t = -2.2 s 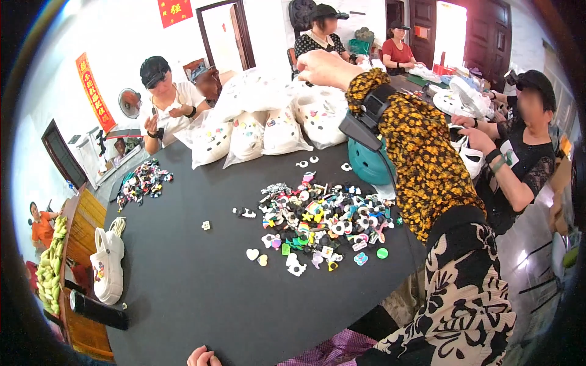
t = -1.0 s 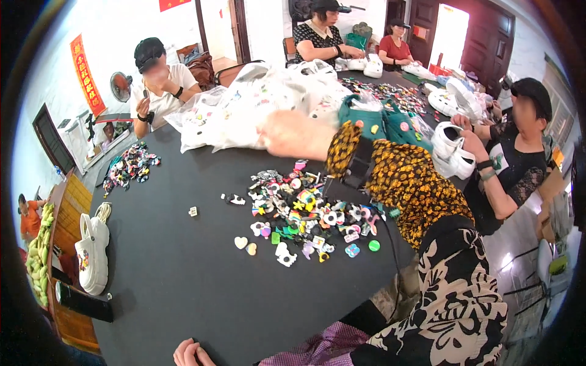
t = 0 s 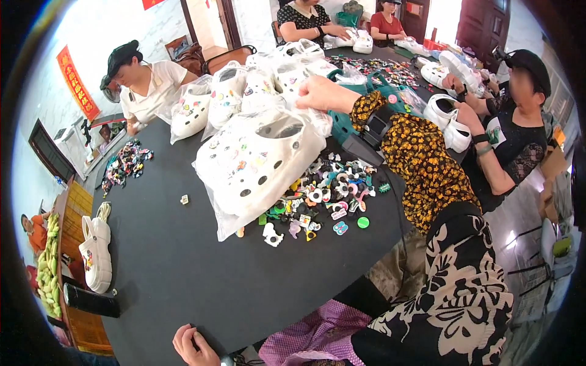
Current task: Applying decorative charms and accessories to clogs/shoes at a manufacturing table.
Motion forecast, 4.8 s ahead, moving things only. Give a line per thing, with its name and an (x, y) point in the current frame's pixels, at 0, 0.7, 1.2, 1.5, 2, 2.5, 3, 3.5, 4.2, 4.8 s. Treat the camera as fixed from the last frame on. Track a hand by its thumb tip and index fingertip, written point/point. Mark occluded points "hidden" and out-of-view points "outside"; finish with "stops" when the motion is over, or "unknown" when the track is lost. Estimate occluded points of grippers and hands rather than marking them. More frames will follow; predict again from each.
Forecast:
clear plastic shoe bag: (258, 165) (261, 198) (288, 211) (301, 207) (306, 210) (290, 221) (290, 226) (281, 218) (276, 218) (261, 228)
white clog with pink donut charm: (264, 172) (241, 203) (240, 219) (240, 220) (242, 219) (247, 221) stops
white clog with blue shark charm: (233, 142) (251, 154) (274, 170) (282, 169) (286, 173) (280, 174) (284, 175) (274, 178) (274, 178) (250, 180)
left hand: (195, 332)/(193, 330) (232, 316)/(210, 296) (293, 280)/(289, 279) (298, 287)/(297, 287) (303, 300)/(306, 302) (291, 319)/(292, 322) (308, 310)/(294, 310) (329, 291)/(305, 280) (302, 273)/(296, 276) (310, 277)/(304, 276)
right hand: (298, 107)/(307, 108) (256, 158)/(264, 165) (329, 226)/(325, 222) (323, 286)/(320, 272) (329, 290)/(323, 281) (365, 185)/(364, 182) (381, 179)/(377, 172) (353, 247)/(338, 241) (355, 262)/(355, 253) (283, 219)/(283, 200)

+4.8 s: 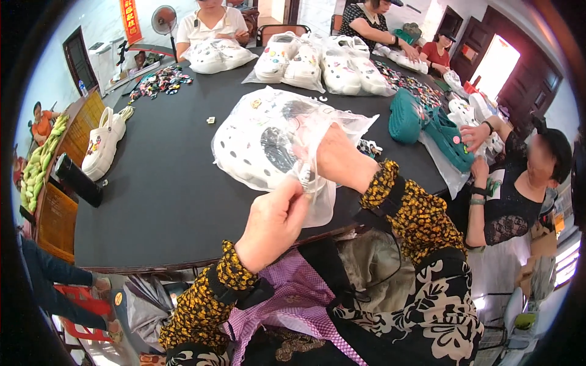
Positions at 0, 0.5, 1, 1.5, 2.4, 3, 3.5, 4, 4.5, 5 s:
clear plastic shoe bag: (279, 146) (264, 148) (254, 145) (262, 160) (269, 186) (289, 194) (292, 190) (270, 190) (273, 194) (246, 196)
white clog with pink donut charm: (261, 154) (259, 151) (258, 176) (270, 201) (241, 211) (232, 210) (246, 207) stops
white clog with blue shark charm: (284, 112) (277, 109) (255, 104) (242, 128) (237, 143) (245, 157) (250, 154) stops
left hand: (305, 198)/(300, 196) (284, 209)/(281, 202) (170, 159)/(176, 152) (151, 140)/(163, 137) (142, 132)/(141, 128) (308, 232)/(346, 210) (326, 236)/(345, 224) (324, 238)/(336, 229) (325, 253)/(338, 244) (320, 236)/(336, 223)
right hand: (297, 150)/(303, 137) (293, 138)/(294, 129) (312, 144)/(299, 129) (314, 160)/(302, 146) (288, 175)/(283, 167) (318, 198)/(296, 176) (340, 144)/(337, 151) (330, 143)/(332, 153) (336, 127)/(338, 141) (314, 188)/(302, 179)

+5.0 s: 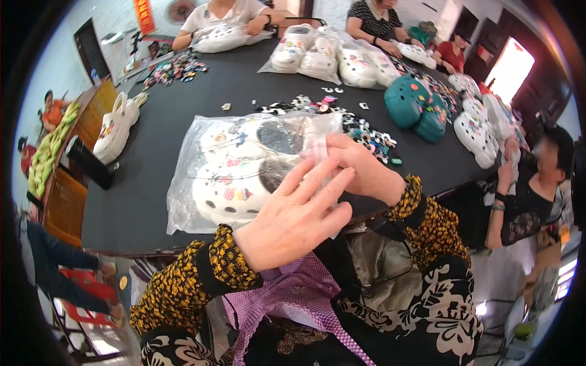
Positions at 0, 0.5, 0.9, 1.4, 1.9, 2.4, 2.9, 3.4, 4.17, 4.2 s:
clear plastic shoe bag: (249, 172) (237, 181) (234, 184) (233, 169) (208, 155) (178, 165) stops
white clog with pink donut charm: (243, 188) (243, 188) (254, 194) (265, 188) (268, 180) (300, 140) (298, 126) (210, 186) stops
white clog with blue shark charm: (256, 137) (258, 138) (258, 136) (251, 121) (251, 110) (309, 83) (291, 119) (271, 162) (264, 167) (265, 166)
left hand: (321, 220)/(337, 207) (224, 220)/(218, 171) (211, 228)/(185, 182) (180, 197)/(165, 165) (138, 148)/(146, 146) (106, 156)/(107, 154) (237, 221)/(229, 179) (173, 186)/(182, 174) (212, 179)/(200, 190) (213, 179)/(202, 192)
right hand: (319, 173)/(308, 163) (295, 170)/(289, 143) (304, 170)/(309, 160) (310, 146)/(313, 141) (324, 134)/(321, 123) (355, 130)/(361, 124) (329, 132)/(325, 134) (264, 202)/(257, 194) (301, 166)/(292, 169) (300, 166)/(290, 170)

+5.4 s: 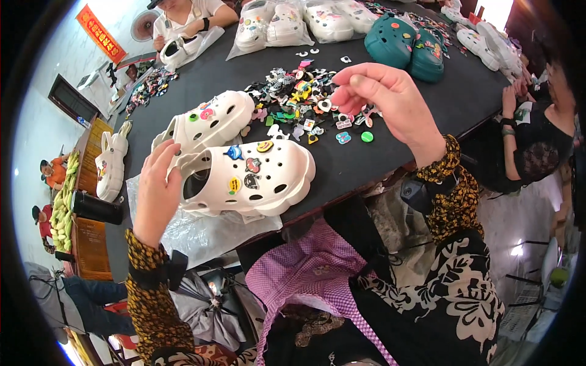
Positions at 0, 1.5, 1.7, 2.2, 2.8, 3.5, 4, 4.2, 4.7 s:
white clog with blue shark charm: (243, 178) (234, 195) (232, 195) (234, 196) (234, 194) stops
left hand: (170, 166)/(176, 146) (211, 196)/(206, 204) (209, 197)/(206, 202) (214, 192)/(207, 207) (220, 186)/(212, 197) (218, 186)/(212, 194) (212, 190)/(211, 193) stops
right hand: (353, 81)/(335, 85) (298, 100)/(295, 95) (309, 89)/(305, 86) (272, 102)/(265, 102) (289, 94)/(286, 94) (317, 72)/(322, 67) (320, 103)/(319, 94) (326, 85)/(323, 84) (332, 86)/(327, 85)

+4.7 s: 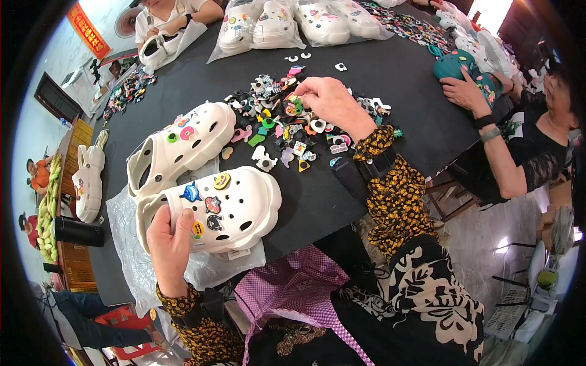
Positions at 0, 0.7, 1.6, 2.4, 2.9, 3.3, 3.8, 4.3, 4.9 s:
white clog with blue shark charm: (211, 210) (211, 210) (211, 211) (210, 215) (209, 213) (207, 185) (219, 182) stops
teal shoe charm: hidden hidden (289, 88) (291, 89) (288, 90) (290, 85) (287, 89) (250, 152) (252, 154)
left hand: (186, 209)/(186, 211) (186, 209)/(186, 210) (188, 210)/(184, 219) (188, 210)/(186, 210) (190, 216)/(186, 215) (187, 208)/(187, 201) (210, 200)/(193, 208) (212, 191)/(198, 201) (217, 184)/(203, 193)
right hand: (304, 98)/(299, 96) (289, 114)/(280, 104) (297, 87)/(282, 80) (293, 93)/(289, 83) (293, 93)/(288, 85) (294, 86)/(290, 81) (289, 93)/(288, 87) (257, 158)/(255, 148) (264, 153)/(259, 149)

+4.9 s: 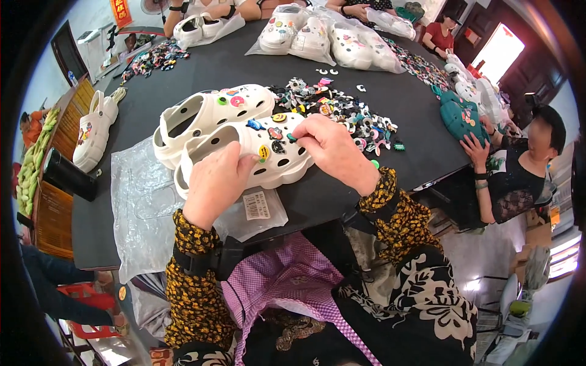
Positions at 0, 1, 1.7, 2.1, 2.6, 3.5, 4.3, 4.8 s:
right hand: (304, 139)/(300, 134) (305, 143)/(305, 137) (305, 147)/(306, 138) (305, 139)/(304, 128) (313, 141)/(311, 135) (310, 167)/(305, 153) (299, 156)/(299, 151) (294, 136)/(294, 131)

